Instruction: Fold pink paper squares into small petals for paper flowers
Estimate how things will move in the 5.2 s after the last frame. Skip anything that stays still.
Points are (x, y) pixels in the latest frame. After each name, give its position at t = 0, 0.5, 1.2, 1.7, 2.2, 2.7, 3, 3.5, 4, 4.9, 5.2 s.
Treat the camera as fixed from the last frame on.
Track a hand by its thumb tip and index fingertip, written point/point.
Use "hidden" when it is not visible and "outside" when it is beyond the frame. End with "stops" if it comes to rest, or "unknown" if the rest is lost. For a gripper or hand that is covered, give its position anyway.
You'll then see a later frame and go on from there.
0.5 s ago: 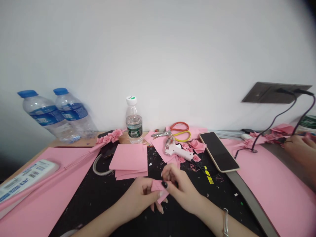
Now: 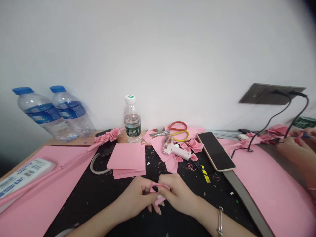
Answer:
small folded pink paper: (158, 192) (153, 174) (159, 177) (157, 177) (157, 177) (157, 177) (157, 176) (157, 176) (157, 175) (155, 182) (155, 178)
left hand: (161, 194)/(164, 204) (157, 176)/(159, 181) (161, 181)/(160, 190) (153, 171)/(157, 185) (154, 171)/(160, 182) (154, 175)/(160, 183) (153, 175)/(158, 183) (152, 174)/(158, 178) (155, 177)/(159, 178) (153, 183)/(158, 183) (153, 177)/(151, 172)
right hand: (157, 186)/(167, 195) (164, 174)/(166, 174) (163, 176)/(160, 177) (162, 176)/(159, 173) (161, 173)/(159, 172) (159, 174)/(158, 175) (161, 174)/(160, 174) (161, 173)/(160, 175) (161, 173)/(160, 175) (157, 189)/(155, 183) (161, 173)/(158, 178)

